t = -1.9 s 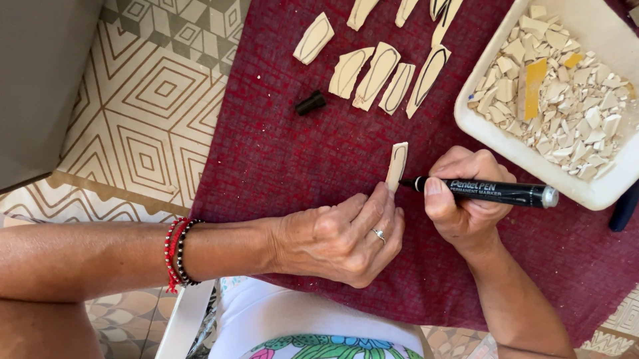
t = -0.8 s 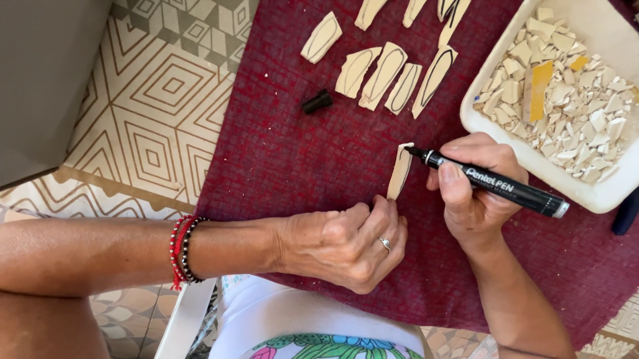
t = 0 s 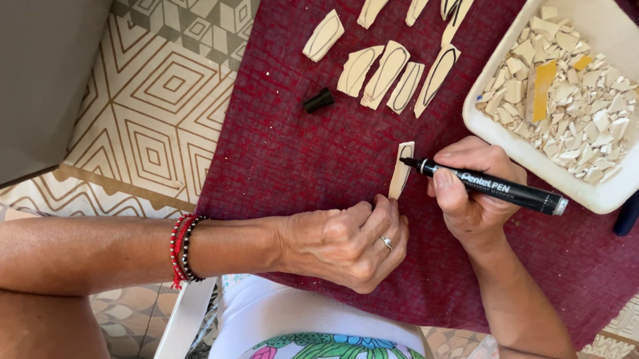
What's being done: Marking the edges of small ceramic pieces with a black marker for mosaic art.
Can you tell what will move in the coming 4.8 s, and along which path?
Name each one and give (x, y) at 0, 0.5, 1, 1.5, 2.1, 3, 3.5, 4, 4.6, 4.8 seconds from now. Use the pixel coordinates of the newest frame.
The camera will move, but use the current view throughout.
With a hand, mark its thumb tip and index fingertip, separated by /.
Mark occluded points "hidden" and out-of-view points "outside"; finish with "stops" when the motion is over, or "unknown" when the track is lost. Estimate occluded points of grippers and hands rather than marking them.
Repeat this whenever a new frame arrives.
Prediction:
black permanent marker: (484, 183) (483, 190) (480, 196) (487, 200) (475, 203) (523, 180) (505, 183) (493, 184) (489, 181) (485, 182)
long cream ceramic shard: (401, 171) (402, 170) (402, 171) (402, 170) (402, 169) (368, 24) outside hidden hidden hidden
left hand: (394, 239)/(400, 220) (394, 239)/(399, 220) (394, 238)/(399, 219) (392, 239)/(400, 219) (392, 237)/(400, 219) (383, 119)/outside outside outside outside outside
right hand: (442, 165)/(443, 160) (438, 175)/(437, 171) (432, 184)/(430, 184) (440, 186)/(437, 189) (433, 191)/(428, 194) (495, 161)/(498, 152) (471, 173)/(473, 167) (463, 174)/(468, 171) stops

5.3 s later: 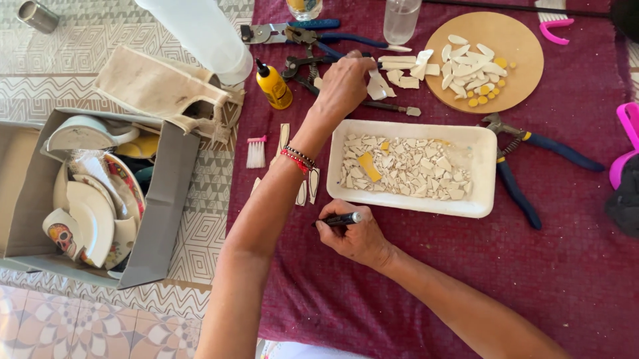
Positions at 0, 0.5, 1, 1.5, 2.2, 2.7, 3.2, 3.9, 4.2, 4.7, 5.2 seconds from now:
black permanent marker: (337, 220) (336, 220) (337, 221) (341, 221) (365, 211) (343, 224) (347, 223) (344, 214) (346, 215) (347, 214) (340, 216)
narrow tapered ceramic shard: hidden hidden hidden (378, 61) (305, 246) (307, 245) (303, 245) (282, 242) (276, 250) (290, 248) (270, 225)
left hand: (348, 80)/(371, 73) (387, 54)/(395, 60) (385, 63)/(392, 63) (381, 79)/(372, 81) (291, 227)/(296, 218) (302, 260)/(307, 248) (295, 254)/(296, 251) (277, 242)/(278, 246) (267, 227)/(268, 235) (301, 261)/(294, 239) (267, 216)/(278, 203)
right hand: (319, 222)/(322, 219) (319, 223)/(322, 218) (318, 224)/(321, 221) (322, 223)/(324, 221) (344, 207)/(351, 199) (319, 228)/(329, 222) (324, 223)/(332, 218) (326, 213)/(336, 206) (326, 213)/(337, 206) (327, 213)/(335, 207) (326, 210)/(329, 199)

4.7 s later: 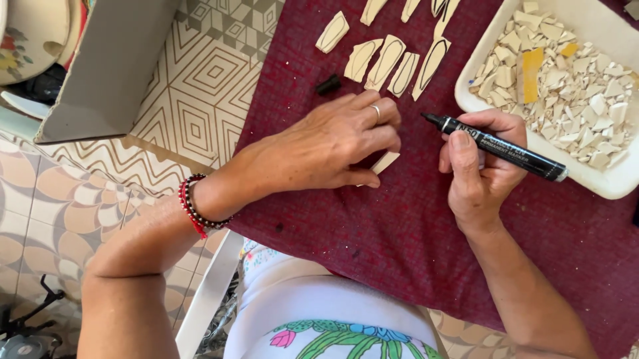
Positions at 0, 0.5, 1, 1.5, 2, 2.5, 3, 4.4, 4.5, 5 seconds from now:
black permanent marker: (495, 147) (507, 152) (490, 190) (503, 174) (482, 201) (466, 198) (460, 208) (449, 124) stops
narrow tapered ceramic shard: (382, 165) (400, 127) (403, 144) (417, 146) (401, 158) (394, 158) (392, 152) (369, 132) stops
left hand: (381, 185)/(388, 151) (386, 104)/(403, 87) (392, 122)/(409, 105) (394, 135)/(408, 115) (389, 127)/(405, 100) (391, 126)/(405, 96) (393, 119)/(404, 91) (376, 188)/(376, 141) stops
right hand: (460, 132)/(469, 125) (488, 132)/(492, 114) (405, 167)/(464, 179) (447, 151)/(488, 165) (410, 185)/(461, 198) (386, 185)/(438, 192) (391, 169)/(421, 194) (396, 121)/(405, 115) stops

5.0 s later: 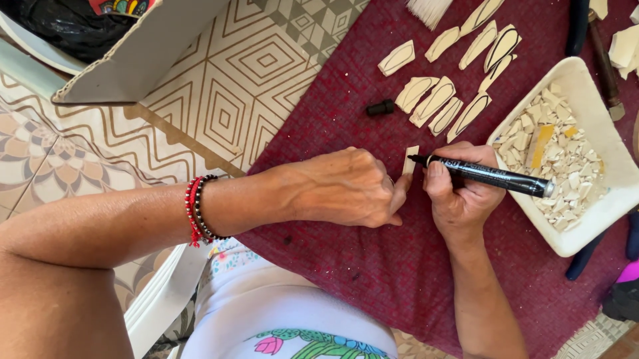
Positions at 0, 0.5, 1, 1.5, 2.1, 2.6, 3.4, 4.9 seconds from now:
black permanent marker: (481, 174) (481, 171) (485, 169) (489, 172) (484, 172) (477, 176) (564, 202) (509, 206)
narrow tapered ceramic shard: (409, 163) (408, 163) (408, 163) (408, 162) (408, 163) (409, 164) (423, 173) hidden
left hand: (401, 215)/(406, 173) (403, 215)/(402, 175) (401, 216)/(403, 175) (402, 216)/(407, 173) (402, 215)/(403, 173) (406, 215)/(392, 179) (416, 196)/(457, 136) outside
right hand: (434, 157)/(443, 155) (438, 154)/(444, 149) (440, 151)/(446, 148) (444, 153)/(449, 152) (443, 154)/(447, 151) (434, 159)/(440, 154) (553, 181)/(562, 166) (510, 184)/(506, 178)

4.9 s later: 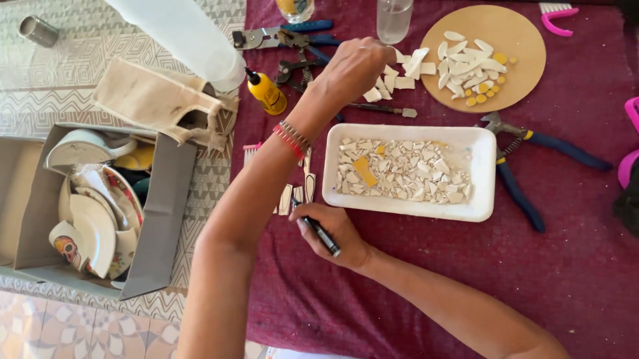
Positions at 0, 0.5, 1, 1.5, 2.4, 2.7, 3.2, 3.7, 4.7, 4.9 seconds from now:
black permanent marker: (316, 228) (314, 228) (314, 230) (345, 231) (339, 213) (332, 220) stops
short cream ceramic shard: hidden hidden (391, 56) (312, 133) (290, 233) (287, 232) (293, 232) stops
left hand: (374, 57)/(382, 66) (377, 56)/(387, 67) (393, 63)/(399, 46) (298, 142)/(293, 135) (291, 266)/(298, 250) (287, 262)/(298, 244) (291, 257)/(300, 236) (297, 254)/(304, 234) (292, 254)/(303, 235) (292, 255)/(302, 235)
right hand: (301, 219)/(292, 219) (298, 221)/(293, 221) (298, 222)/(289, 220) (319, 216)/(316, 203) (316, 215)/(320, 209) (310, 220)/(319, 216) (307, 221)/(319, 217) (308, 220)/(320, 216) (313, 216)/(323, 213) (312, 216)/(324, 213)

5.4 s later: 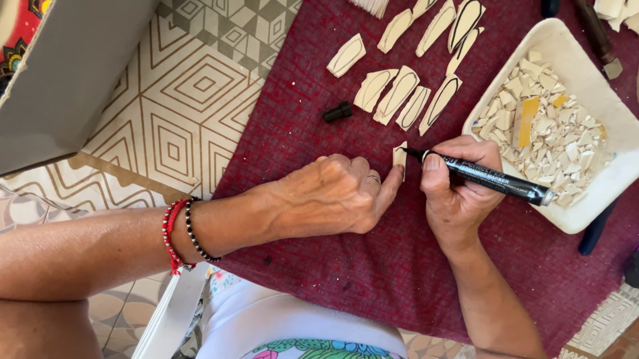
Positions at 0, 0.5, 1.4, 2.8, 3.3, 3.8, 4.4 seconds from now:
black permanent marker: (478, 174) (480, 174) (481, 180) (475, 188) (476, 172) stops
left hand: (370, 190)/(399, 169) (368, 190)/(398, 167) (372, 191)/(397, 167) (370, 187)/(392, 171) (372, 192)/(392, 183) stops
right hand: (433, 151)/(443, 152) (432, 152)/(443, 155) (432, 159)/(443, 165) (426, 171)/(434, 181) (432, 155)/(443, 155) (429, 155)/(441, 157) (428, 159)/(438, 159)

